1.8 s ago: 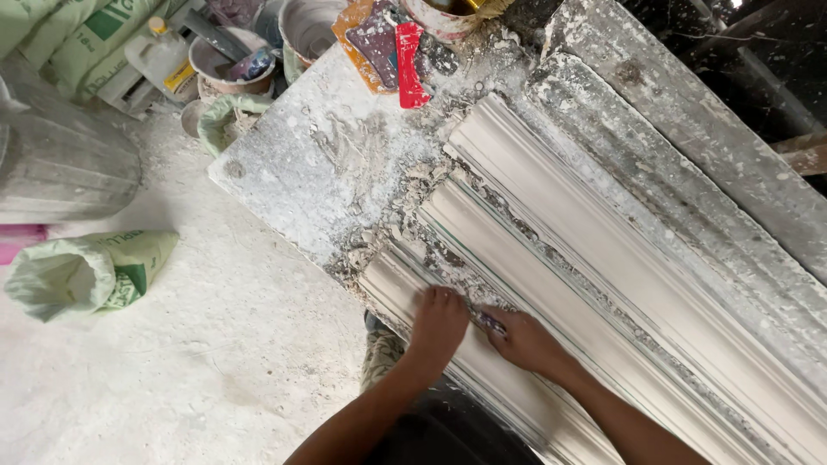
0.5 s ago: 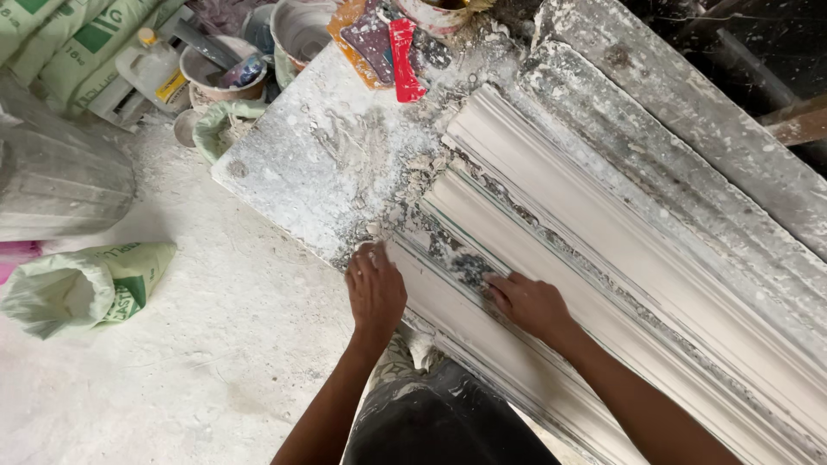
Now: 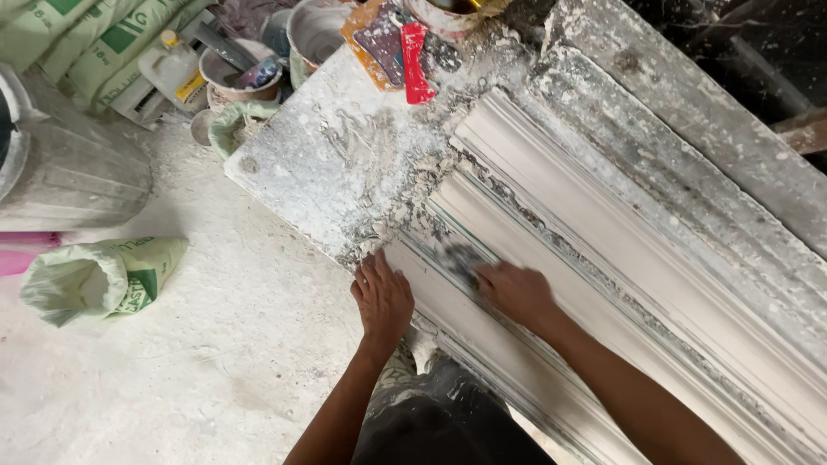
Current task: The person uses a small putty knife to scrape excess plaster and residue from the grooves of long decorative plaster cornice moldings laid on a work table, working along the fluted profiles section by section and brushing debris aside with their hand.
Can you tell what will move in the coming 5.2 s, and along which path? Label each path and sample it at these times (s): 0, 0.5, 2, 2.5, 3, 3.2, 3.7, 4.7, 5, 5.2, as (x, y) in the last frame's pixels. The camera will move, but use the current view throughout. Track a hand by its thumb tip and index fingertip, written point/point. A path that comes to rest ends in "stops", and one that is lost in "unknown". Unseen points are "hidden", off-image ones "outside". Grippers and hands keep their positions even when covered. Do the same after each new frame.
small putty knife: (473, 269) (442, 240) (328, 243) (328, 261) (299, 252) (314, 229) (269, 323) (454, 273) (545, 290) (585, 288)
left hand: (400, 273)/(377, 248) (401, 277)/(380, 250) (322, 274)/(325, 241) (309, 286)/(323, 253) (291, 262)/(303, 265) (314, 228)/(316, 249) (282, 307)/(269, 347) (451, 294)/(449, 298) (520, 294)/(521, 263) (559, 294)/(571, 275)
right hand: (479, 278)/(473, 266) (449, 251)/(441, 236) (431, 287)/(434, 266) (443, 285)/(449, 264) (433, 274)/(439, 255) (428, 267)/(433, 246) (430, 275)/(436, 253) (468, 333)/(493, 302) (547, 320)/(555, 288) (599, 315)/(590, 288)

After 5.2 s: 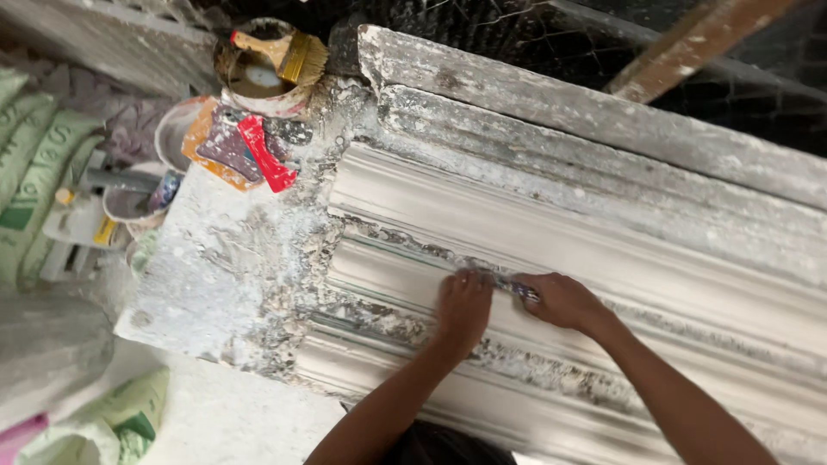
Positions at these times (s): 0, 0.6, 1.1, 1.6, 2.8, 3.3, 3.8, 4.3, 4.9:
small putty knife: (504, 283) (366, 246) (415, 287) (422, 264) (511, 285) (551, 298) (618, 308) (744, 353) (823, 377)
left hand: (482, 299)/(486, 275) (342, 251)/(342, 243) (435, 302)/(435, 294) (398, 262)/(413, 253) (494, 279)/(505, 276) (536, 289)/(546, 287) (601, 306)/(608, 304) (727, 346)/(727, 339) (806, 370)/(808, 363)
right hand: (527, 304)/(512, 279) (387, 254)/(369, 235) (435, 345)/(436, 307) (579, 384)/(603, 366) (564, 389)/(594, 374) (553, 387)/(586, 372) (576, 396)/(599, 380) (763, 453)/(787, 442) outside/(824, 455)

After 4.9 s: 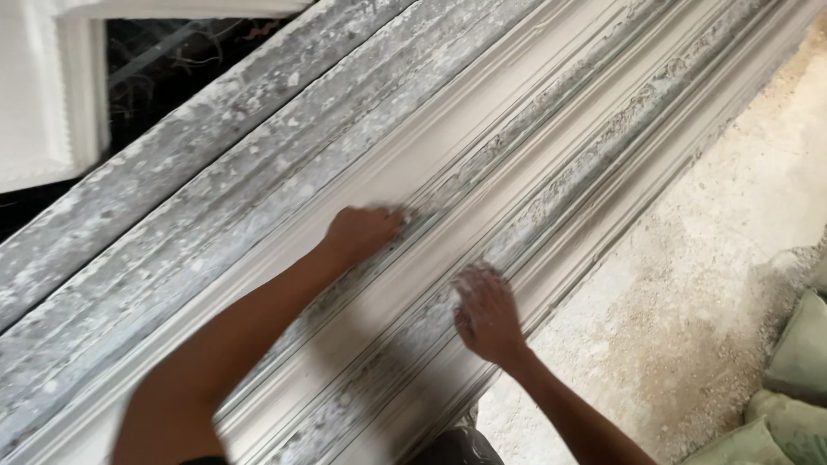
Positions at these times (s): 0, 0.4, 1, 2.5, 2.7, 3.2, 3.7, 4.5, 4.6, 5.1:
small putty knife: (412, 214) (496, 150) (572, 81) (665, 32) (617, 117) (551, 342) outside outside outside outside
left hand: (395, 228)/(398, 216) (478, 161)/(481, 152) (551, 94)/(552, 86) (668, 44)/(658, 32) (630, 131)/(605, 128) (576, 346)/(542, 349) outside outside outside outside
right hand: (460, 304)/(456, 279) (551, 223)/(548, 198) (659, 121)/(660, 96) (713, 42)/(713, 18) (692, 48)/(688, 31) (524, 264)/(511, 263) (459, 413)/(450, 409) outside outside outside

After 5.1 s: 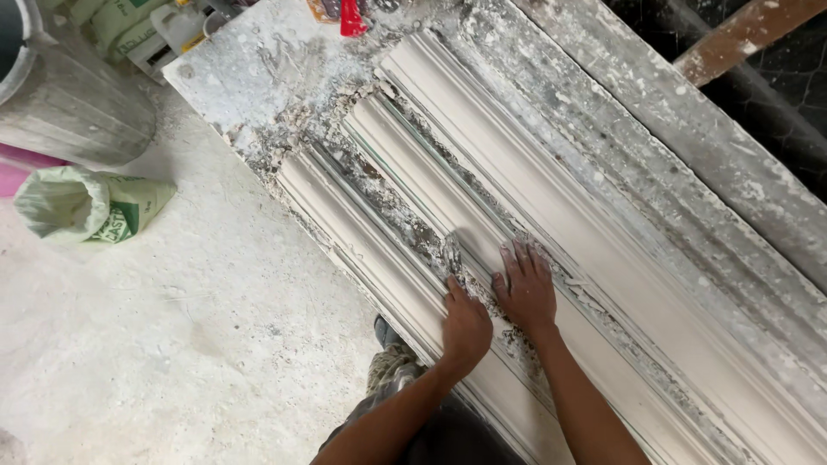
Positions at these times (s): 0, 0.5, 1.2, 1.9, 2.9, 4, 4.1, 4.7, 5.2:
small putty knife: (455, 269) (437, 257) (338, 156) (407, 246) (491, 317) outside (628, 452) outside (617, 436)
left hand: (480, 304)/(452, 282) (454, 273)/(425, 253) (348, 152)/(342, 149) (391, 262)/(407, 251) (470, 320)/(480, 320) outside (594, 449)/(607, 452) outside (591, 436)/(602, 432)
right hand: (497, 274)/(506, 247) (494, 276)/(504, 248) (496, 277)/(504, 250) (527, 379)/(550, 362) (515, 424)/(580, 458) outside outside outside outside

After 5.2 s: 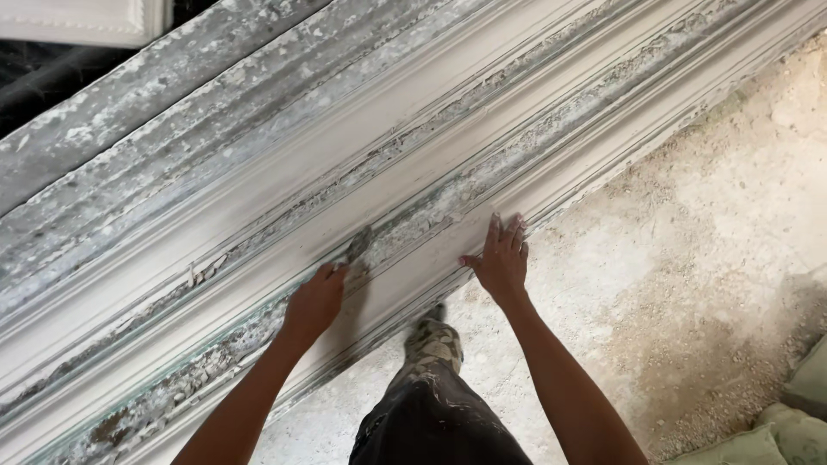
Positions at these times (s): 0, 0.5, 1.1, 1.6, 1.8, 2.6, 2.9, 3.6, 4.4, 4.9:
small putty knife: (350, 256) (514, 152) (480, 192) (530, 145) (530, 144) (579, 101) (594, 101) (618, 91) (659, 48) (678, 42)
left hand: (342, 282)/(348, 267) (511, 176)/(513, 169) (469, 227)/(473, 203) (524, 168)/(526, 157) (526, 165)/(528, 151) (579, 119)/(578, 112) (593, 123)/(591, 112) (621, 110)/(618, 96) (657, 65)/(661, 65) (672, 57)/(674, 59)
right hand: (456, 259)/(499, 211) (473, 266)/(499, 228) (553, 202)/(586, 162) (641, 128)/(656, 93) (660, 115)/(694, 59) (688, 87)/(693, 65) (703, 35)/(705, 31) (705, 41)/(708, 24) (704, 43)/(711, 21) (712, 39)/(715, 21)

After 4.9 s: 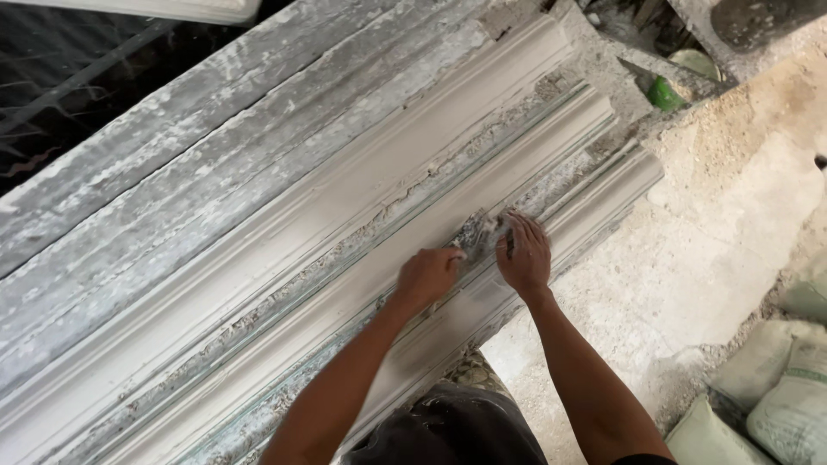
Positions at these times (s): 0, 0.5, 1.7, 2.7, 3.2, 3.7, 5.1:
small putty knife: (465, 243) (468, 256) (583, 163) (562, 176) (450, 233) (458, 234) (481, 212)
left hand: (456, 264)/(465, 259) (463, 281)/(466, 263) (587, 184)/(581, 183) (553, 208)/(556, 181) (440, 258)/(440, 236) (446, 268)/(457, 242) (460, 238)/(469, 216)
right hand: (504, 236)/(507, 214) (504, 240)/(509, 216) (616, 145)/(617, 123) (616, 146)/(613, 126) (571, 168)/(575, 146) (575, 173)/(578, 153) (565, 184)/(572, 163)

